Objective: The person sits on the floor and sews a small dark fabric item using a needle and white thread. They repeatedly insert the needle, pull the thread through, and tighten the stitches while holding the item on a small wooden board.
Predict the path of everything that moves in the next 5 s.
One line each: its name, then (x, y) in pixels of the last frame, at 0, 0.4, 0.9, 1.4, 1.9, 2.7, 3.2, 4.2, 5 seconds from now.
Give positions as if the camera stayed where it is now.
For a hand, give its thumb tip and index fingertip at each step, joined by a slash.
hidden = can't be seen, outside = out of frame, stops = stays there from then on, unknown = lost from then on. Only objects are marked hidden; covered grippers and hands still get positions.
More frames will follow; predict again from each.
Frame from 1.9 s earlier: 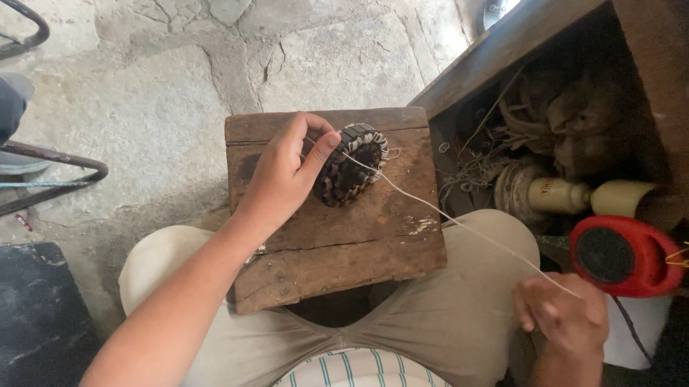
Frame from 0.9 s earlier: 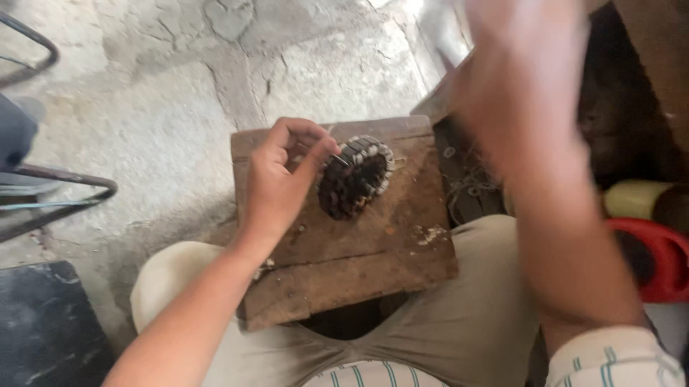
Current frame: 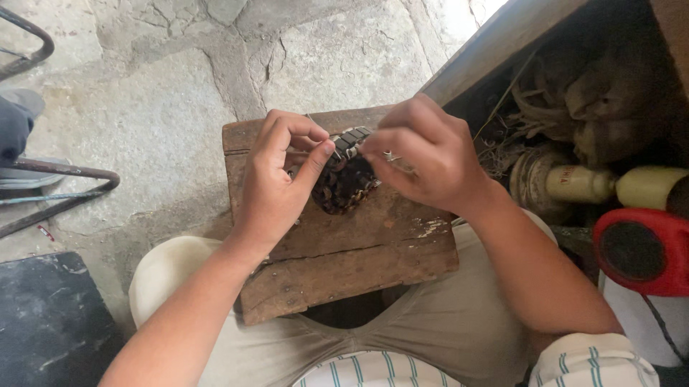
dark ring-shaped coil with white lacing: (346, 172) (344, 174) (344, 175) (345, 177) (349, 183) (356, 180) (355, 185) (367, 194) (370, 196)
white thread: (338, 154) (340, 152) (336, 152) (342, 151) (339, 155) (365, 239) (409, 240) (422, 241) (519, 259)
left hand: (334, 145)/(321, 139) (334, 143)/(323, 139) (332, 143)/(321, 138) (331, 147)/(320, 142) (351, 164)/(343, 138) (356, 164)/(352, 133) (354, 165)/(350, 135) (359, 166)/(343, 137) (386, 179)/(381, 163)
right hand: (368, 148)/(370, 140) (356, 154)/(354, 153) (367, 162)/(349, 160) (361, 167)/(358, 153) (369, 173)/(361, 162) (389, 320)/(388, 283) (460, 337)/(448, 296) (513, 325)/(508, 337) outside

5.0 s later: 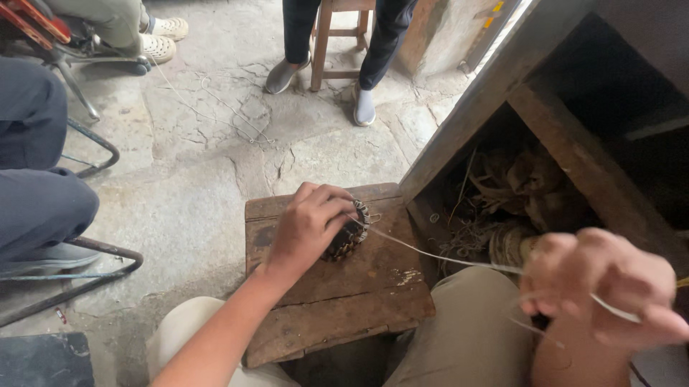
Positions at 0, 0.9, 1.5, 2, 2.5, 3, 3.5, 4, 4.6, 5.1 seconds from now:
dark ring-shaped coil with white lacing: (344, 229) (331, 225) (329, 230) (333, 231) (338, 232) (339, 229) (339, 232) (340, 230) (334, 228) (334, 230)
white thread: (447, 259) (317, 186) hidden hidden hidden hidden hidden hidden hidden hidden
left hand: (355, 215)/(351, 205) (310, 172)/(304, 166) (338, 196)/(332, 193) (334, 211)/(331, 204) (326, 228)/(329, 219) (321, 214)/(338, 209) (329, 221)/(337, 211) (332, 211)/(337, 202) (332, 209)/(334, 201) (333, 211)/(332, 200)
right hand: (668, 317)/(606, 305) (323, 207)/(331, 199) (334, 223)/(343, 209) (337, 221)/(342, 211) (339, 226)/(346, 219) (342, 225)/(348, 214) (341, 226)/(351, 217) (343, 218)/(348, 209) (338, 219)/(343, 210) (337, 215)/(345, 212)

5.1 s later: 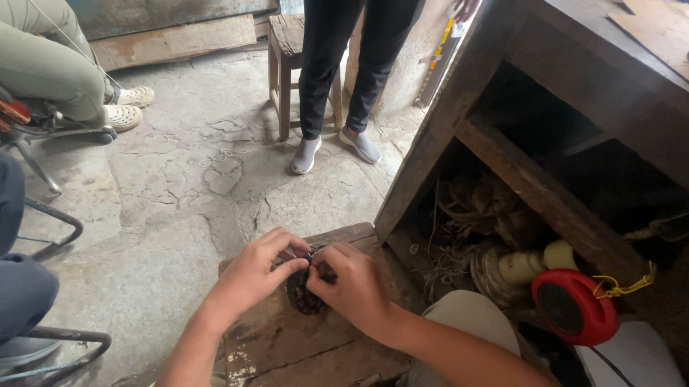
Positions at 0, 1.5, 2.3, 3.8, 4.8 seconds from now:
left hand: (305, 264)/(304, 252) (297, 257)/(301, 244) (289, 251)/(290, 233) (298, 258)/(292, 246) (298, 258)/(293, 235)
right hand: (311, 268)/(318, 263) (304, 255)/(309, 244) (306, 260)/(306, 250) (310, 262)/(308, 256) (307, 253)/(311, 244)

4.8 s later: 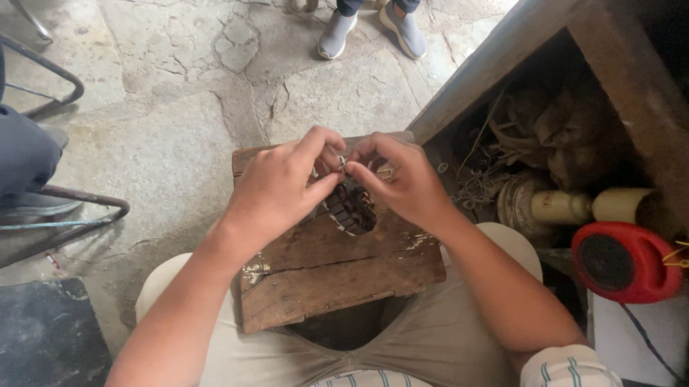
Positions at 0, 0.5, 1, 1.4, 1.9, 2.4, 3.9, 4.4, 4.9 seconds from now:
white thread: (342, 163) (355, 161) (434, 133) (428, 161) (385, 164) (431, 163) (303, 186) hidden hidden
left hand: (338, 174)/(334, 146) (340, 161)/(340, 156) (323, 170)/(330, 177) (308, 168)/(319, 191) (331, 157)/(315, 125) (349, 212)/(329, 116) (294, 141)/(257, 106) (353, 191)/(344, 180) (358, 175)/(342, 167)
right hand: (348, 169)/(353, 159) (368, 156)/(365, 170) (583, 118)/(556, 144) (559, 154)/(532, 177) (449, 167)/(440, 175) (519, 152)/(516, 166) (327, 229)/(345, 150) (338, 231)/(369, 129) (336, 229)/(368, 128)

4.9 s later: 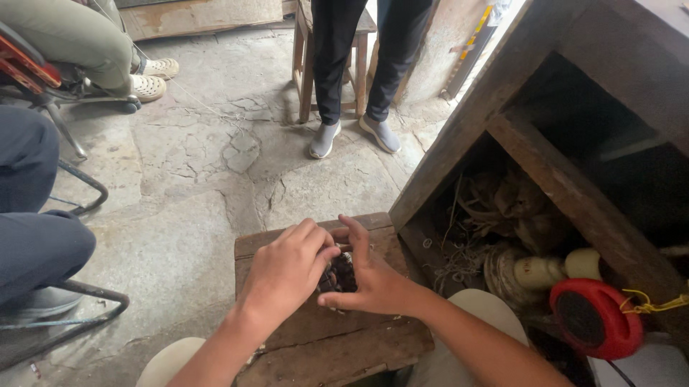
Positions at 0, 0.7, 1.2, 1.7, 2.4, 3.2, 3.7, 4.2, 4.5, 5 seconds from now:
white thread: hidden hidden (292, 232) (319, 271) stops
left hand: (336, 254)/(324, 248) (337, 249)/(320, 253) (334, 269)/(337, 258) (347, 284)/(326, 242) (344, 308)/(328, 236) (342, 305)/(331, 232) (341, 315)/(334, 234) (340, 308)/(331, 237) (338, 318)/(335, 236) (338, 315)/(333, 234)
right hand: (321, 304)/(343, 215) (321, 303)/(341, 217) (337, 295)/(343, 226) (336, 287)/(333, 244) (341, 292)/(341, 278) (342, 290)/(341, 280) (344, 283)/(344, 273) (336, 280)/(340, 269) (336, 284)/(340, 273) (337, 288)/(334, 270)

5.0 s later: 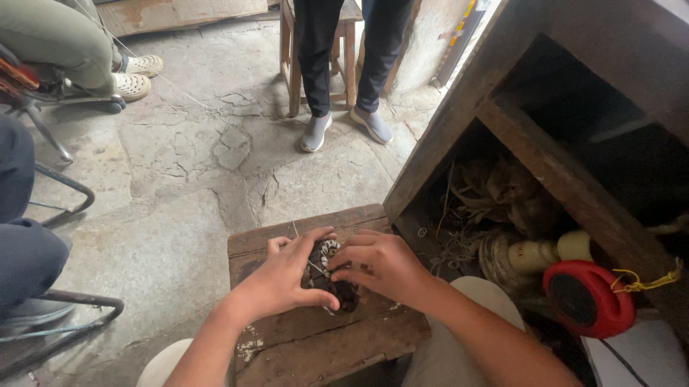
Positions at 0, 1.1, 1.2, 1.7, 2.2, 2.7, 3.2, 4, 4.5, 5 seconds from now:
white thread: (318, 269) (317, 265) (317, 265) (318, 256) (316, 253) (316, 254) (330, 261) (323, 267) (310, 252) (298, 256)
left hand: (337, 309)/(329, 229) (337, 306)/(329, 229) (337, 306)/(330, 227) (336, 287)/(323, 226) (336, 285)/(324, 224) (337, 288)/(327, 226) (336, 291)/(322, 222) (329, 296)/(323, 228) (291, 225)/(294, 218) (264, 181)/(270, 186)
right hand: (335, 283)/(331, 265) (333, 279)/(336, 268) (332, 277)/(335, 266) (332, 274)/(328, 250) (327, 259)/(329, 250) (333, 263)/(345, 279) (347, 251)/(345, 272) (340, 285)/(355, 288) (337, 298)/(352, 292) (343, 311)/(346, 308)

